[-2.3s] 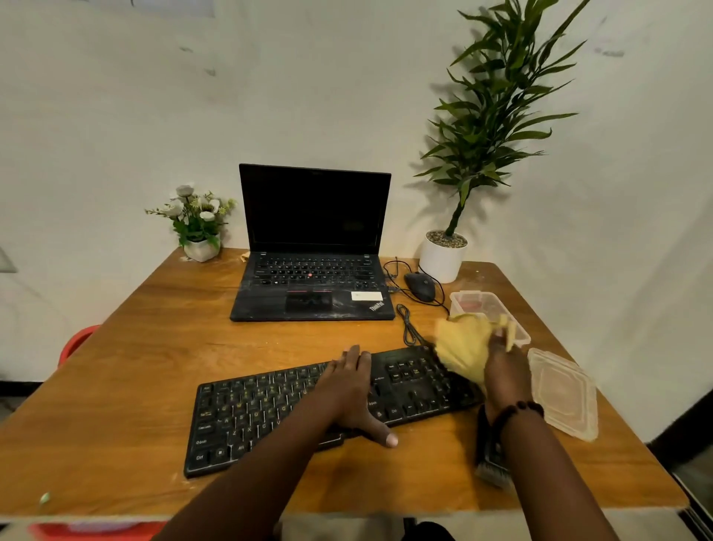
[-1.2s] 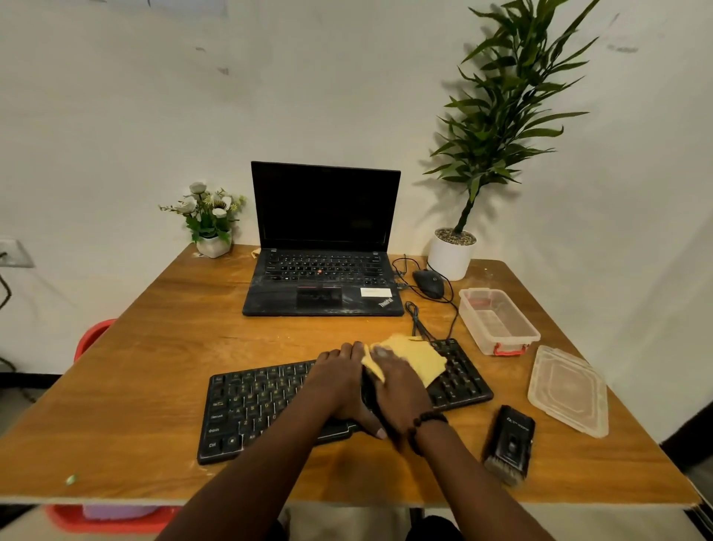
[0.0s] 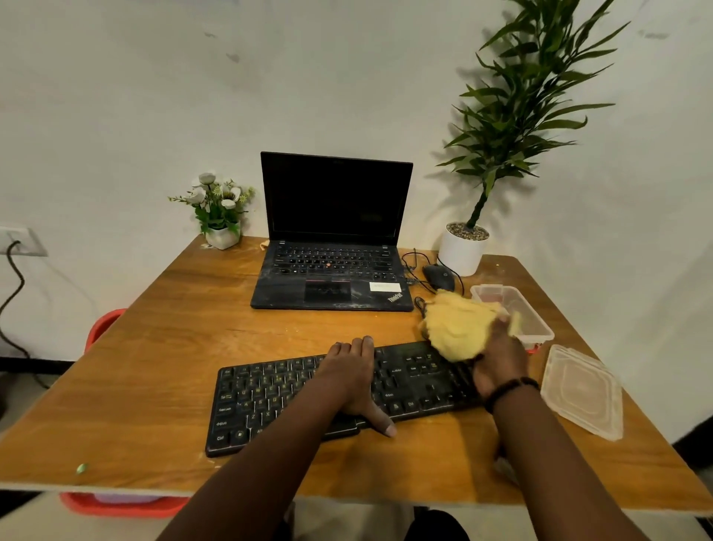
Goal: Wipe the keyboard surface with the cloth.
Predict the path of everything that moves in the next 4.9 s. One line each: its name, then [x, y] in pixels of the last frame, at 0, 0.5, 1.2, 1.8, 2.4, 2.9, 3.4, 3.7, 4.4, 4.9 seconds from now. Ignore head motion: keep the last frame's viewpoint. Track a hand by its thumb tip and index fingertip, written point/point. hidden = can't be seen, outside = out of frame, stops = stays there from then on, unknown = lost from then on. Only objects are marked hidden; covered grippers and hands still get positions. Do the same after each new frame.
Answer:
yellow cloth: [462, 326] [440, 372] [472, 374] [403, 377] [405, 373] [345, 392] [381, 351] [355, 361] [371, 382] [321, 399]
left hand: [393, 429]/[371, 331] [394, 429]/[371, 331] [392, 433]/[370, 332] [363, 440]/[341, 343] [317, 449]/[308, 347] [323, 449]/[311, 344] [284, 447]/[281, 349] [284, 449]/[282, 351] [287, 447]/[283, 349] [286, 449]/[278, 347]
right hand: [493, 311]/[475, 315] [425, 395]/[412, 363] [484, 359]/[471, 374] [385, 397]/[383, 354] [386, 381]/[398, 355] [333, 420]/[333, 385] [354, 355]/[361, 341] [339, 371]/[338, 340] [369, 413]/[365, 364] [327, 420]/[319, 386]

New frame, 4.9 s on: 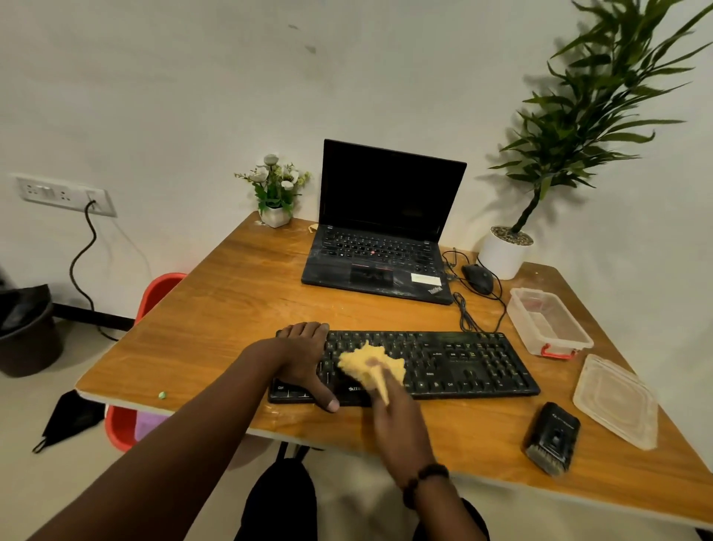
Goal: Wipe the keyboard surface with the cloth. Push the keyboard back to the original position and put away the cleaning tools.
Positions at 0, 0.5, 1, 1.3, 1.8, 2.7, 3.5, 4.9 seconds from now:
yellow cloth: [371, 367] [387, 343] [307, 336] [301, 363] [410, 370] [504, 353] [564, 372] [579, 381]
black external keyboard: [403, 365] [403, 364] [404, 364] [404, 365] [404, 363] [397, 366] [394, 371] [381, 362]
left hand: [335, 407]/[329, 318] [290, 408]/[287, 314] [286, 412]/[277, 307] [283, 407]/[280, 313] [289, 406]/[286, 318] [481, 337]/[471, 311] [530, 372]/[517, 328] [279, 315]/[261, 344]
right hand: [375, 386]/[370, 355] [347, 338]/[360, 324] [266, 346]/[269, 324] [287, 404]/[267, 376] [410, 392]/[400, 366] [517, 351]/[511, 345] [578, 371]/[587, 370] [507, 353]/[515, 374]

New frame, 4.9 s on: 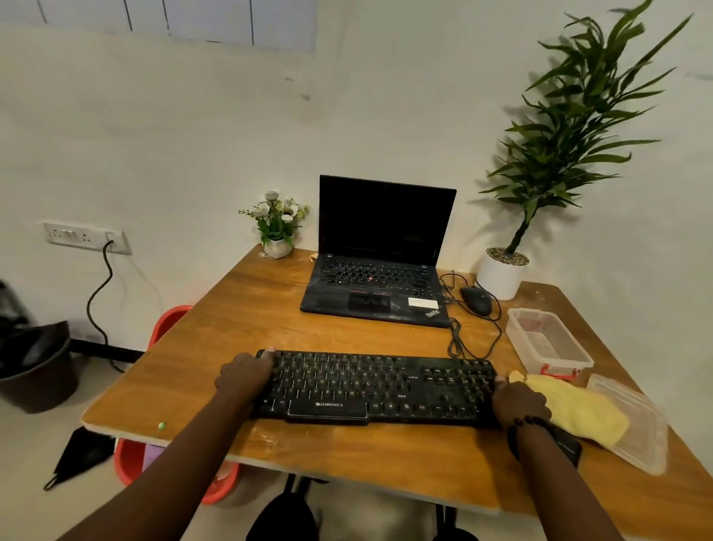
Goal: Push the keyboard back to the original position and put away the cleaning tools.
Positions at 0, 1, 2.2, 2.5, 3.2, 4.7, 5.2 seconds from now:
yellow cloth: [572, 408] [572, 408] [541, 395] [550, 404] [529, 378] [498, 394] [561, 367]
black external keyboard: [375, 388] [377, 295] stops
left hand: [276, 345]/[259, 373] [307, 268]/[302, 280] [475, 398]/[469, 390] [473, 397]/[467, 390] [505, 350]/[506, 353] [494, 342]/[484, 348] [486, 330]/[479, 333]
right hand: [503, 376]/[515, 398] [463, 292]/[470, 301] [544, 405]/[562, 385] [542, 407]/[551, 375] [523, 363]/[520, 349] [517, 384]/[490, 370] [569, 362]/[555, 350]

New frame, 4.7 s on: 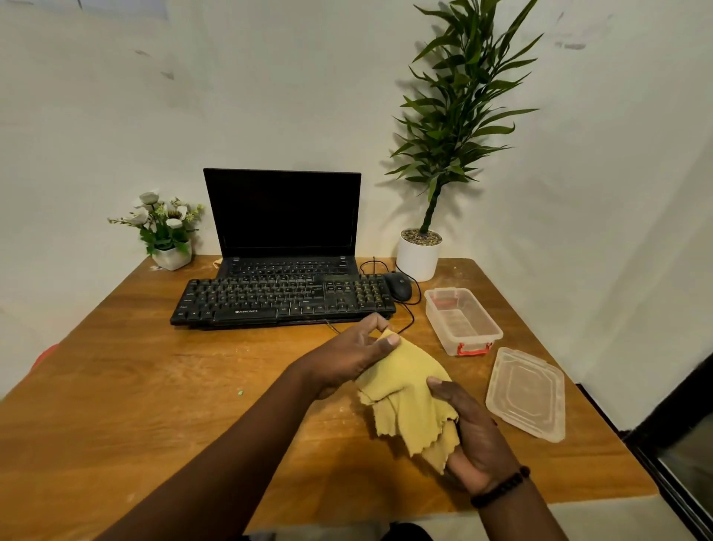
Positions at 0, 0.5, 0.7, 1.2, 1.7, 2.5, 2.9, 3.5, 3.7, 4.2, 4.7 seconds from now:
yellow cloth: [408, 394] [468, 350] [514, 286] [450, 308] [454, 310] [460, 314] stops
black cleaning brush: [472, 450] [472, 450] [472, 450] [472, 450] [472, 450] [472, 450] [463, 444] [450, 413] [453, 405] [459, 353] [457, 311]
left hand: [400, 336]/[393, 343] [397, 321]/[392, 325] [417, 322]/[415, 327] [440, 321]/[435, 322] [452, 331]/[443, 326] [446, 391]/[447, 386] [458, 430]/[453, 419] [448, 397]/[441, 403] [450, 392]/[445, 401] [456, 344]/[456, 353] [437, 333]/[442, 335]
right hand: [419, 385]/[398, 368] [473, 346]/[462, 333] [510, 291]/[515, 269] [447, 306]/[448, 324] [460, 324]/[456, 316] [485, 375]/[488, 375] [460, 438]/[467, 450] [452, 424]/[451, 400] [458, 405]/[457, 396] [451, 370]/[475, 336] [456, 315]/[465, 301]

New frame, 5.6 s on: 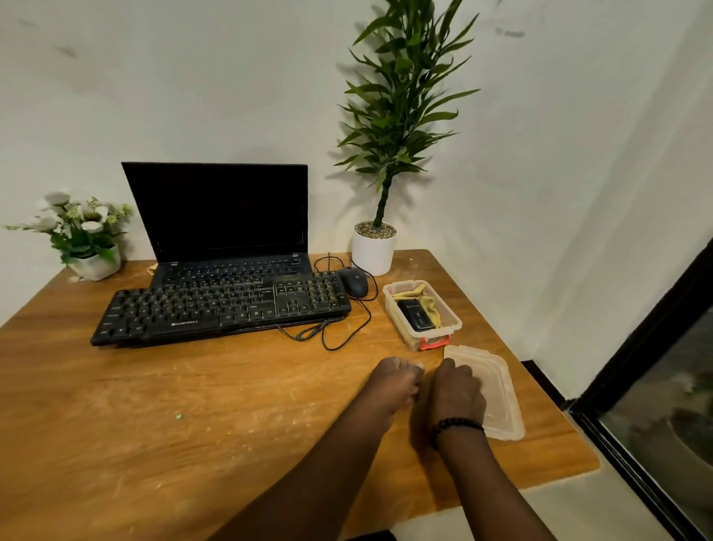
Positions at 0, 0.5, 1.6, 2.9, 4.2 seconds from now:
clear plastic lid: [486, 389] [449, 380] [418, 305] stops
left hand: [423, 367]/[423, 370] [420, 363]/[428, 376] [412, 308]/[402, 306] [427, 335]/[432, 317] [427, 320]/[419, 315]
right hand: [436, 384]/[446, 370] [470, 344]/[464, 356] [452, 298]/[445, 294] [442, 339]/[450, 314] [409, 275]/[410, 276]

